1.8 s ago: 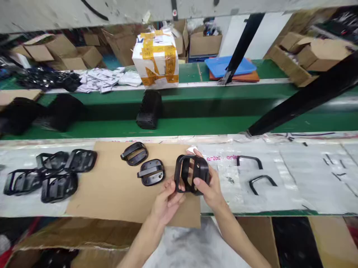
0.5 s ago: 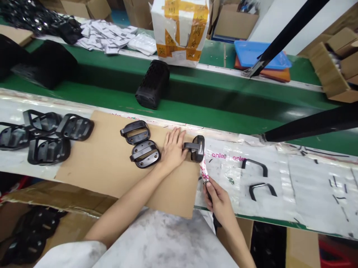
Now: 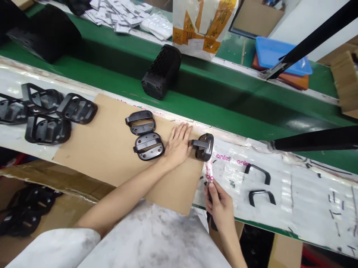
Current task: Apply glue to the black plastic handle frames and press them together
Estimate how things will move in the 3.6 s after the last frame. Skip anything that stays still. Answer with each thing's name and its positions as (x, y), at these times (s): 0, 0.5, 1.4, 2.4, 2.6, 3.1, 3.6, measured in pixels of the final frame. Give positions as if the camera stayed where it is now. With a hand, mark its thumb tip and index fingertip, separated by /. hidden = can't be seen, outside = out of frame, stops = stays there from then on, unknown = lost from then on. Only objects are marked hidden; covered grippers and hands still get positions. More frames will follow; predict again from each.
hammer with white wrapped head: (209, 175) (230, 175) (228, 174) (232, 155) (221, 173) (239, 188) (222, 179)
right hand: (209, 182)/(205, 185) (222, 183)/(214, 180) (203, 175)/(214, 166) (225, 161)/(215, 160) (220, 179)/(208, 174) (230, 192)/(220, 184) (219, 181)/(208, 184)

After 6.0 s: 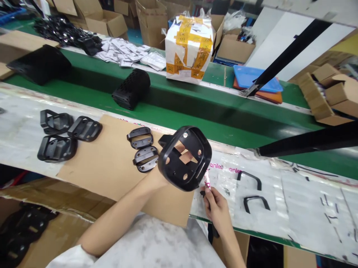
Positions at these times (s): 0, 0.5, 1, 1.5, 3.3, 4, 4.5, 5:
black plastic frame with handle: hidden (182, 156) (208, 179) (218, 175) (15, 140) stops
black plastic frame with slot: (147, 159) (147, 159) (147, 159) (147, 159) (147, 159) (158, 162) (171, 162) (177, 172)
hammer with white wrapped head: (207, 184) (203, 185) hidden hidden (202, 176) (217, 181) stops
black U-shaped handle: (250, 176) (250, 176) (250, 176) (250, 176) (250, 176) (253, 172) (197, 149) (175, 170)
right hand: (206, 187)/(200, 190) (201, 189)/(198, 191) (200, 190)/(198, 192) (199, 191)/(199, 200) (206, 182)/(206, 178) (240, 174)/(242, 177) (192, 185)/(186, 179) (185, 191)/(172, 184)

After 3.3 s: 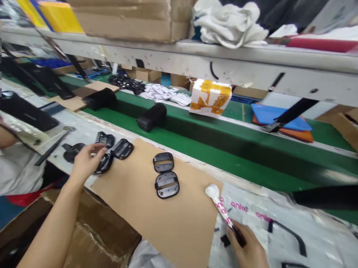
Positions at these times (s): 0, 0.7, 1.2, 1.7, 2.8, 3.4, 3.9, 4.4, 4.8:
black plastic frame with slot: (167, 185) (186, 192) (195, 193) (200, 205) (225, 221) (227, 217) (209, 211) (206, 190) (209, 191)
hammer with white wrapped head: (226, 216) (246, 225) (246, 225) (246, 225) (246, 225) (246, 225) (246, 225) (230, 214) (216, 225)
black U-shaped handle: (288, 232) (308, 230) (260, 193) (211, 204) (238, 221) (234, 213) (214, 205) (203, 183) (204, 184)
left hand: (108, 152)/(106, 150) (184, 177)/(185, 182) (199, 184)/(198, 185) (195, 188)/(196, 198) (207, 201)/(206, 208) (207, 214)/(204, 222) (203, 204)/(206, 196) (195, 185)/(199, 171) (196, 183)/(199, 169)
right hand: (228, 225)/(228, 221) (272, 224)/(275, 229) (216, 225)/(211, 215) (206, 232)/(192, 218) (215, 226)/(220, 198) (220, 216)/(224, 197) (200, 216)/(214, 190) (233, 221)/(234, 222) (217, 231)/(212, 236)

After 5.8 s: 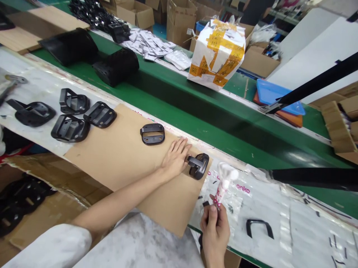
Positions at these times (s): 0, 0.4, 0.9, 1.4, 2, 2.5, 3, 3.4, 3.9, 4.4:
black plastic frame with slot: (199, 166) (199, 166) hidden hidden (196, 159) (196, 160) (196, 161) (196, 162) (194, 166) (191, 172)
hammer with white wrapped head: (218, 199) (211, 195) (229, 195) (218, 194) (197, 188) (194, 187) (199, 188) (200, 189) (229, 190) (227, 195)
black U-shaped handle: (192, 161) (192, 160) hidden hidden (188, 155) (188, 155) (189, 155) (188, 155) (182, 158) (172, 161)
right hand: (211, 205)/(207, 201) (208, 199)/(202, 199) (211, 198)/(214, 196) (210, 201)/(203, 193) (198, 193)/(192, 192) (197, 194)/(192, 198) (199, 192)/(194, 198) (198, 192)/(193, 193) (216, 192)/(216, 192) (221, 199)/(213, 195)

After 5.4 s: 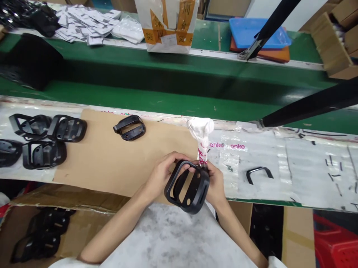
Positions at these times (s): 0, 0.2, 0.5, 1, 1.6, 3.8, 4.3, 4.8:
black plastic frame with slot: (191, 188) (191, 187) (191, 189) (192, 192) (187, 135) hidden (192, 159) (195, 141)
hammer with white wrapped head: (202, 157) (202, 159) (203, 160) (202, 161) (204, 164) (223, 164) (201, 153) (210, 138)
black U-shaped handle: (172, 183) (172, 183) (172, 184) (172, 189) (178, 135) hidden (181, 157) (187, 136)
left hand: (187, 164)/(187, 161) (186, 164)/(188, 162) (188, 165)/(192, 164) (188, 166)/(189, 167) (172, 138)/(175, 124) unknown
right hand: (189, 170)/(189, 165) (189, 171)/(190, 168) (190, 172)/(192, 172) (189, 171)/(194, 177) (204, 169)/(200, 175) (202, 171)/(210, 162) (191, 160)/(196, 168) (207, 141)/(202, 147)

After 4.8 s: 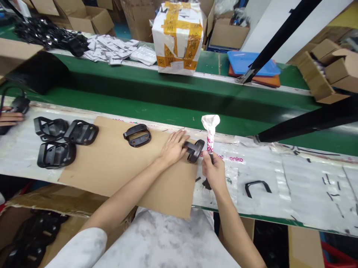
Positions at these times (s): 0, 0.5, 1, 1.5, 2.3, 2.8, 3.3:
hammer with white wrapped head: (210, 148) (200, 174) (198, 175) (211, 172) stops
right hand: (207, 150)/(203, 157) (200, 177)/(195, 180) (201, 176)/(199, 188) (206, 176)/(205, 189) (205, 173)/(207, 185) (206, 174)/(209, 182) (204, 175)/(207, 182)

